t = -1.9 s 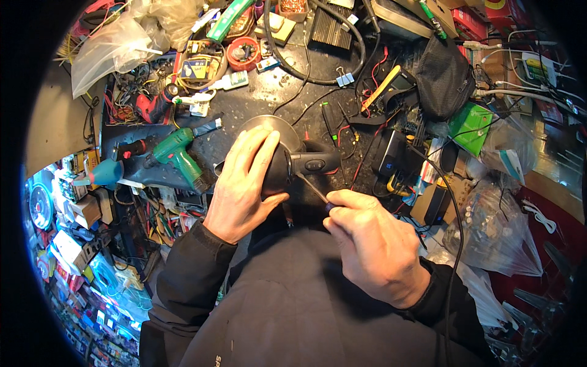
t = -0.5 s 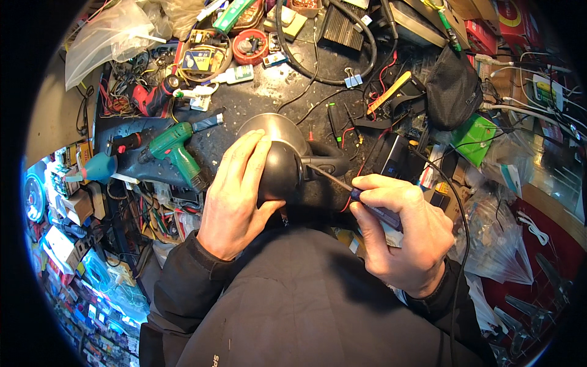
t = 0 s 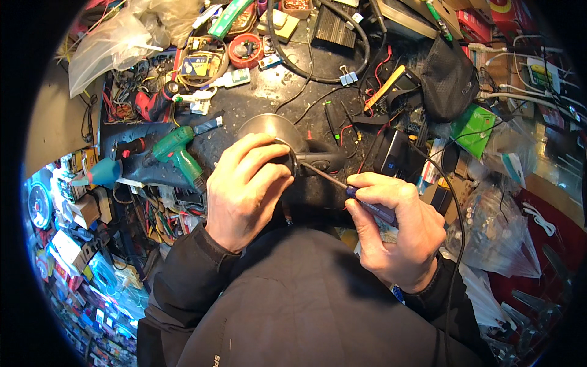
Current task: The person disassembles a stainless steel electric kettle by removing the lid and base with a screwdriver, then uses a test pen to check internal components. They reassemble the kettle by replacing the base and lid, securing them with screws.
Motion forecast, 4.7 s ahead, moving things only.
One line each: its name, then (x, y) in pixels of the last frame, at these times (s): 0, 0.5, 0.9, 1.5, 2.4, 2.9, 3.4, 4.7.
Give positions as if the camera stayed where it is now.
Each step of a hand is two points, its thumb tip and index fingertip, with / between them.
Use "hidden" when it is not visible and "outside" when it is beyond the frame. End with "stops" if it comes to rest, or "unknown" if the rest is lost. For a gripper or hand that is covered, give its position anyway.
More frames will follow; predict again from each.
stainless steel electric kettle: (275, 136) (282, 138) (278, 140) (280, 149) (300, 166) (270, 165) (281, 166) (304, 146)
black domed kettle lid: (271, 167) (275, 169) (270, 170) (282, 179) (282, 179) (296, 186) (322, 183) (389, 143)
flathead screwdriver with purple handle: (351, 191) (361, 172) (331, 178) (321, 180) (352, 203) (373, 209) (342, 226) (402, 203)
left hand: (286, 185)/(286, 165) (277, 200)/(296, 168) (270, 204)/(262, 136) (239, 186)/(236, 164) (308, 198)/(346, 145) (332, 180)/(345, 142) (341, 162)/(350, 133) (328, 185)/(327, 116)
right hand: (349, 201)/(363, 192) (376, 166)/(374, 166) (352, 172)/(347, 173) (338, 174)/(329, 166) (365, 185)/(359, 179) (377, 196)/(384, 186) (316, 212)/(345, 173) (414, 160)/(422, 145)

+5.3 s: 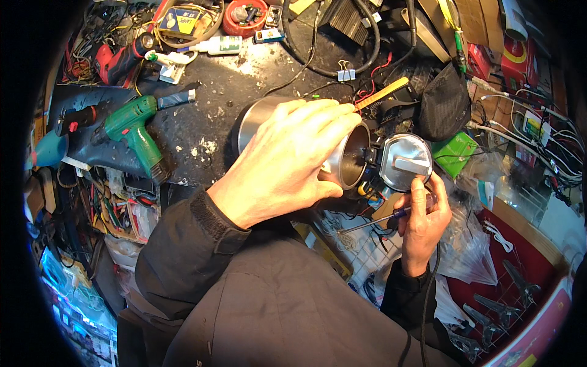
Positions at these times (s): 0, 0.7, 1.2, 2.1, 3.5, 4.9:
stainless steel electric kettle: (298, 139) (292, 145) (294, 138) (293, 130) (277, 144) (261, 136)
black domed kettle lid: (406, 162) (402, 172) (400, 184) (402, 178) (343, 188) (232, 164)
flathead screwdriver with purple handle: (393, 216) (388, 225) (390, 239) (388, 233) (359, 250) hidden
left hand: (332, 181)/(358, 119) (323, 204)/(355, 131) (331, 209)/(369, 145) (334, 197)/(373, 128) (269, 205)/(292, 122) (235, 138)/(241, 106)
right hand: (415, 178)/(417, 166) (407, 191)/(411, 178) (401, 196)/(391, 201) (398, 193)/(394, 193) (349, 229)/(366, 191) (322, 171)/(322, 149)

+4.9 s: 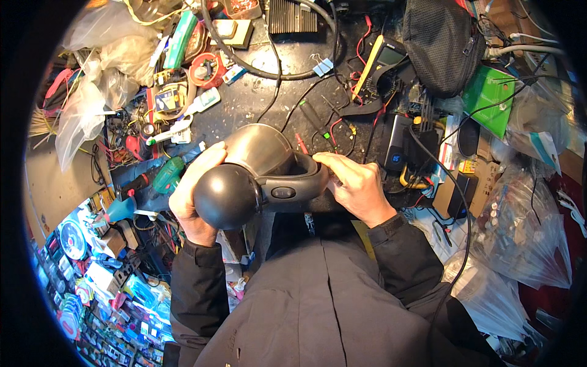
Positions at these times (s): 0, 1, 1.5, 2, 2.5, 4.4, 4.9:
stainless steel electric kettle: (260, 161) (271, 166) (266, 168) (277, 164) (277, 164) (249, 167) (247, 167)
black domed kettle lid: (227, 195) (295, 213) (312, 216) (314, 214) (314, 214) (234, 206) (240, 203)
flathead screwdriver with purple handle: hidden hidden hidden hidden hidden (364, 231) (332, 228)
left hand: (217, 177)/(216, 151) (292, 253)/(278, 233) (295, 247)/(291, 228) (295, 245)/(289, 220) (297, 242)/(292, 223) (254, 238)/(228, 173) (253, 227)/(234, 174)
right hand: (334, 174)/(318, 155) (335, 183)/(329, 158) (294, 214)/(313, 160) (313, 200)/(334, 160) (307, 206)/(334, 161) (381, 262)/(408, 224) (318, 250)/(359, 226)

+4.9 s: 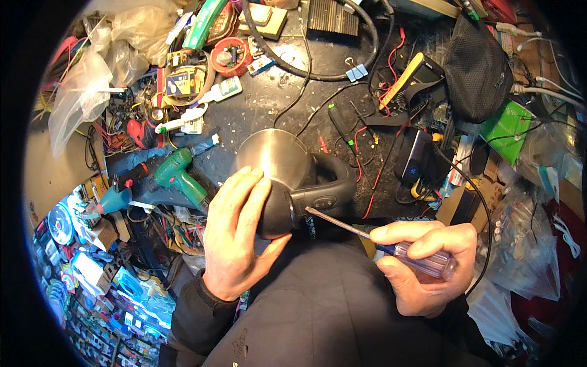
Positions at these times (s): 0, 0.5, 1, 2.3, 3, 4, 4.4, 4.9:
black domed kettle lid: (268, 208) (273, 208) (275, 209) (269, 221) (267, 216) stops
flathead screwdriver with purple handle: (385, 245) (377, 242) (366, 243) (349, 248) (363, 267) (362, 252) (381, 252) (359, 234)
left hand: (276, 233)/(268, 178) (285, 232)/(266, 176) (285, 235)/(272, 186) (289, 231)/(264, 200) (286, 226)/(258, 197) (287, 229)/(266, 197) (281, 229)/(267, 194) (279, 228)/(265, 195)
right hand: (367, 265)/(414, 244) (360, 262)/(404, 246) (354, 256)/(383, 250) (335, 266)/(361, 250) (349, 281)/(382, 272) (352, 261)/(390, 250) (382, 200)/(382, 226) (323, 237)/(333, 192)

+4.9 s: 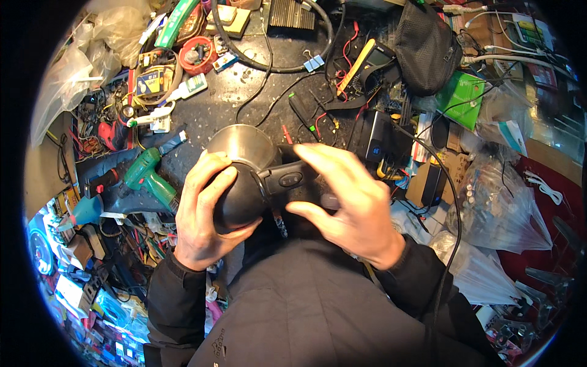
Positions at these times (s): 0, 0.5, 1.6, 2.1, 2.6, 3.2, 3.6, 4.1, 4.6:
flathead screwdriver with purple handle: (330, 201) (304, 192) (282, 163) (283, 164) (374, 163) (349, 229) (333, 229) (324, 231) (322, 232)
left hand: (250, 213)/(234, 171) (250, 212)/(234, 174) (249, 214)/(230, 171) (250, 213)/(227, 173) (244, 212)/(220, 173) (237, 211)/(213, 173) (240, 210)/(215, 173) (242, 211)/(216, 172) unknown
right hand: (294, 210)/(299, 161) (289, 194)/(281, 160) (279, 190)/(268, 161) (282, 188)/(270, 163) (340, 179)/(331, 174) (341, 240)/(366, 232) (332, 249)/(345, 241) (332, 255)/(340, 249) (330, 258)/(337, 250)

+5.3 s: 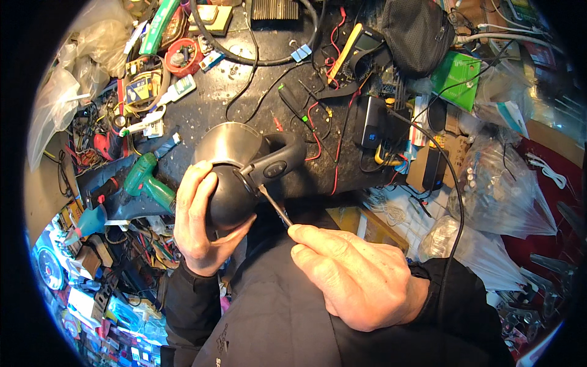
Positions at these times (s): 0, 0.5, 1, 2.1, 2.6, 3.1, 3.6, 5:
stainless steel electric kettle: (235, 150) (236, 150) (236, 149) (236, 149) (236, 149) (239, 148) (240, 150) (230, 169)
black domed kettle lid: (228, 197) (229, 199) (227, 196) (230, 197) (230, 197) (231, 196) (227, 196) (152, 214)
flathead screwdriver with purple handle: (288, 223) (284, 224) (282, 210) (286, 220) (287, 209) (297, 216) (304, 201) (332, 178)
left hand: (244, 212)/(213, 175) (247, 213)/(215, 174) (240, 210)/(213, 170) (247, 211)/(216, 172) (246, 211)/(216, 170) (243, 209)/(217, 167) (238, 211)/(212, 166) (118, 232)/(151, 186)
right hand: (317, 260)/(305, 245) (297, 265)/(302, 252) (305, 243)/(302, 231) (316, 253)/(297, 216) (317, 255)/(297, 209) (315, 247)/(296, 208) (338, 229)/(323, 200) (316, 195)/(326, 199)

